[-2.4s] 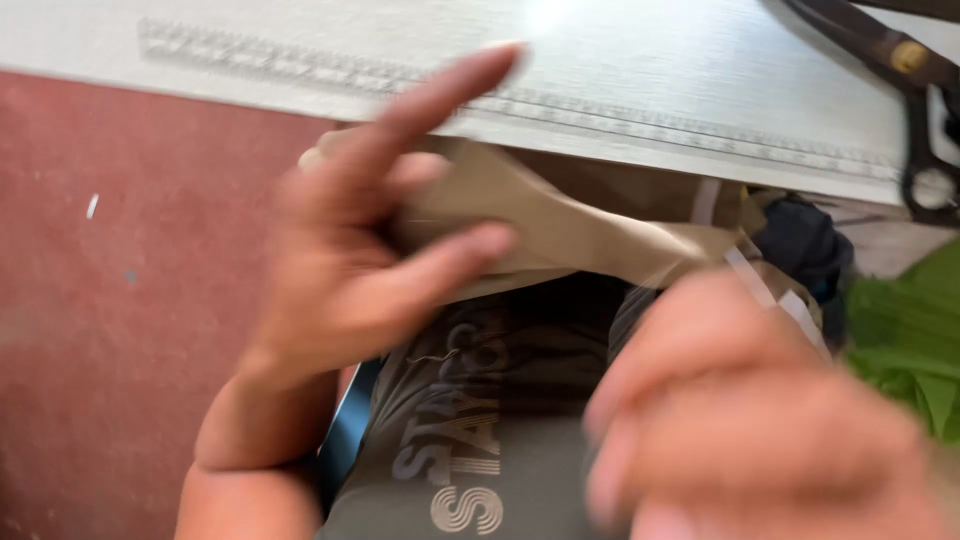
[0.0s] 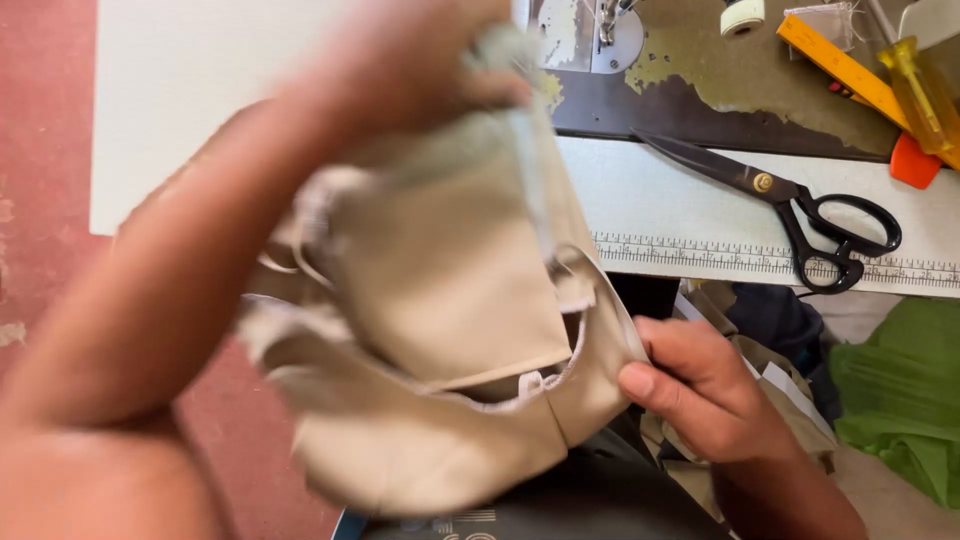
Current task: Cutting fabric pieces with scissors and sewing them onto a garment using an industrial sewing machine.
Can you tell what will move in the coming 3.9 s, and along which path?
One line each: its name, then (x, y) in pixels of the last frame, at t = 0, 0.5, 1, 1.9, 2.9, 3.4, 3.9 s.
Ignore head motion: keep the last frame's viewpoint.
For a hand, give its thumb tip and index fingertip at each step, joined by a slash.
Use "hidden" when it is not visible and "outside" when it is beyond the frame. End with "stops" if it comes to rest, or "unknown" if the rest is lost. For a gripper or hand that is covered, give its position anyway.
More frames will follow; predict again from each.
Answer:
beige trousers with white zipper: (442, 300) (487, 241) (470, 208) (449, 175) (427, 197) (441, 183) (436, 189)
black tailor's scissors: (780, 195) (777, 177) (837, 115) stops
right hand: (626, 376)/(638, 400) (782, 178)/(732, 175) (593, 151)/(627, 82) (592, 151)/(618, 86) (592, 157)/(626, 95) (595, 170)/(672, 51) (595, 163)/(621, 86)

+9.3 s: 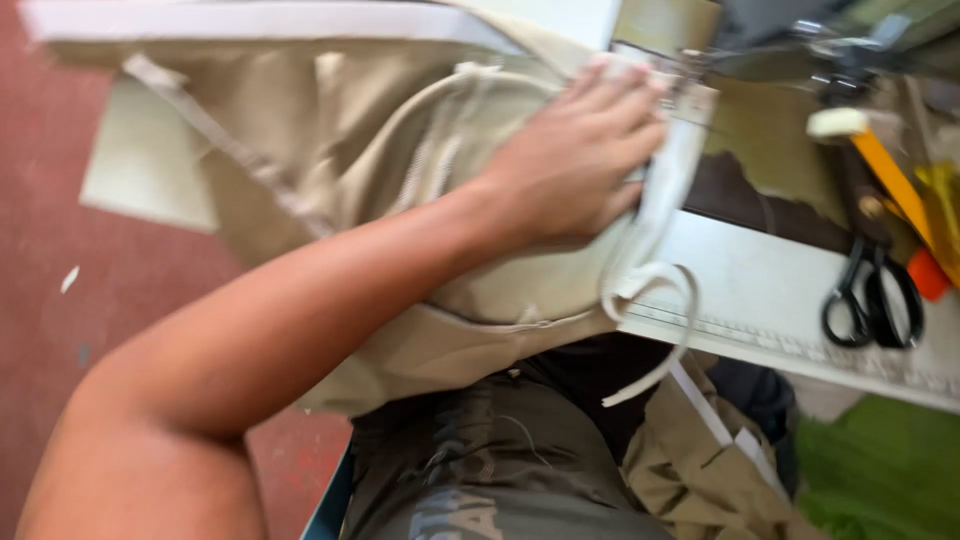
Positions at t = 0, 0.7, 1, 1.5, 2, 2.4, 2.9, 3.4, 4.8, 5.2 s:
beige trousers with white zipper: (420, 195) (469, 189) (477, 191) (485, 201) (518, 282) (533, 266) (498, 250) (497, 241) (503, 238) (494, 245)
left hand: (648, 178)/(664, 129) (647, 188)/(673, 120) (646, 192)/(673, 124) (649, 201)/(678, 139) (654, 213)/(674, 148) (669, 216)/(685, 151) (660, 213)/(667, 158) (661, 203)/(672, 148) (651, 198)/(677, 147) (652, 204)/(676, 150)

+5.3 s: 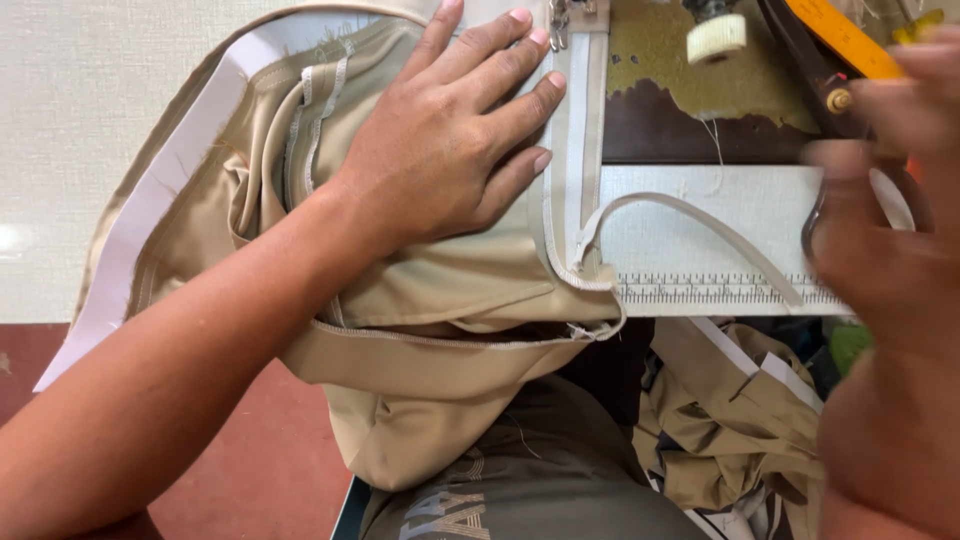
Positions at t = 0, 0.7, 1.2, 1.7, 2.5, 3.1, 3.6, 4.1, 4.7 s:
beige trousers with white zipper: (382, 255) (390, 253) (392, 230) (394, 239) (385, 217) (405, 241) (412, 237) (415, 236) (424, 209)
left hand: (548, 151)/(558, 81) (549, 193)/(548, 122) (549, 179)/(547, 111) (538, 166)/(546, 93) (532, 259)/(524, 231) (539, 261)/(550, 183) (533, 256)/(562, 206) (531, 256)/(566, 207) (538, 246)/(562, 184)
right hand: (834, 155)/(833, 119) (560, 185)/(584, 64) (557, 172)/(582, 49) (563, 158)/(576, 24) (563, 365)/(529, 355) (612, 198)/(614, 155) (614, 113)/(625, 127) unknown

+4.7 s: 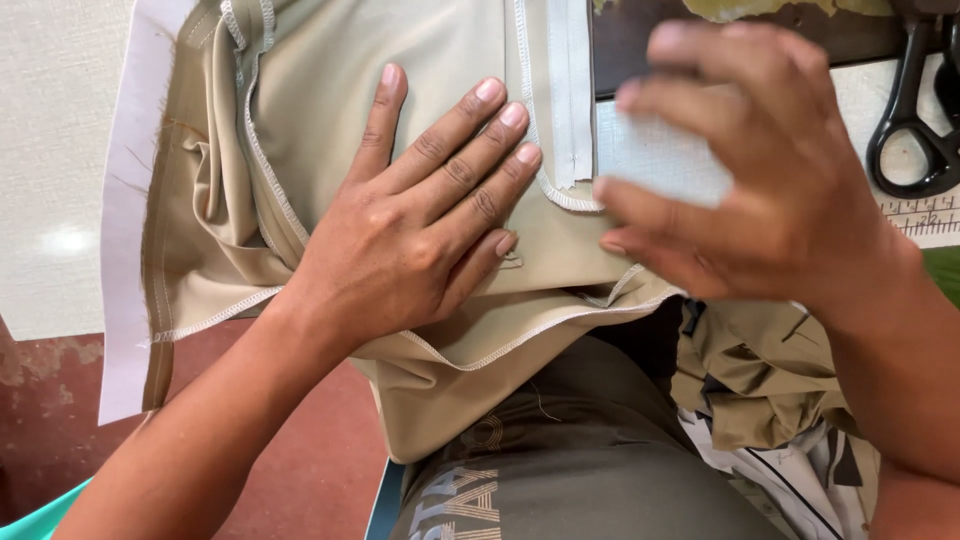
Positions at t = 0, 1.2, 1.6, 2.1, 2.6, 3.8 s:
beige trousers with white zipper: (382, 202) (403, 209) (386, 220) (382, 227) (382, 192) (364, 212)
left hand: (517, 228)/(539, 152) (540, 197)/(575, 159) (541, 208)/(580, 177) (544, 154)/(515, 168) (551, 204)/(525, 43) (530, 218)/(518, 129)
right hand: (597, 239)/(609, 179) (624, 239)/(627, 191) (623, 253)/(616, 176) (577, 215)/(614, 196) (568, 184)/(565, 111) (572, 190)/(565, 120)

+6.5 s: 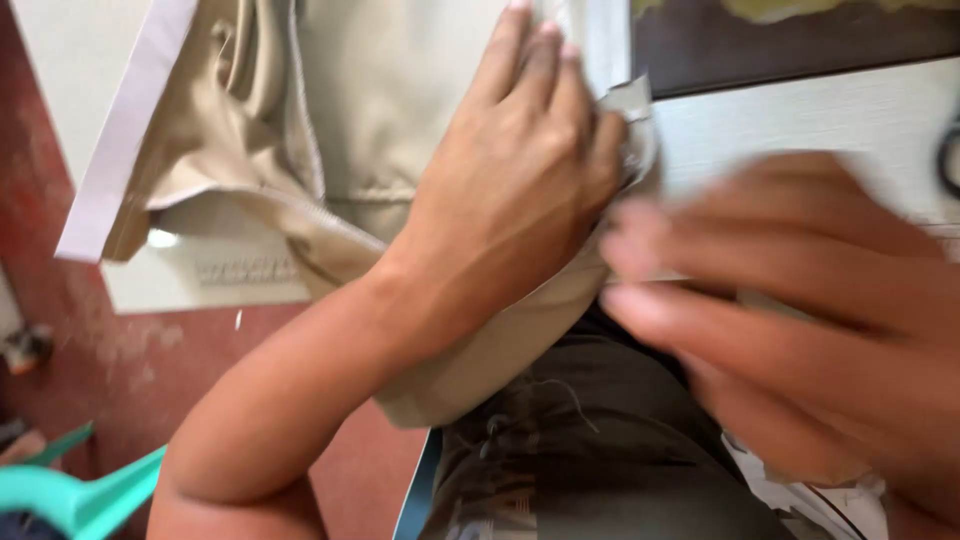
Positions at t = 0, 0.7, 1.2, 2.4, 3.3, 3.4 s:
beige trousers with white zipper: (382, 172) (385, 158) (403, 144) (369, 174) (357, 142) (354, 128)
left hand: (592, 153)/(582, 118) (555, 172)/(585, 89) (611, 191)/(588, 95) (556, 207)/(593, 117) (550, 164)/(579, 73) (548, 150)/(577, 56)
right hand: (651, 335)/(660, 328) (623, 192)/(596, 201) (657, 155)/(650, 133) (594, 96)/(589, 63) (598, 42)/(586, 11) (599, 23)/(590, 4)

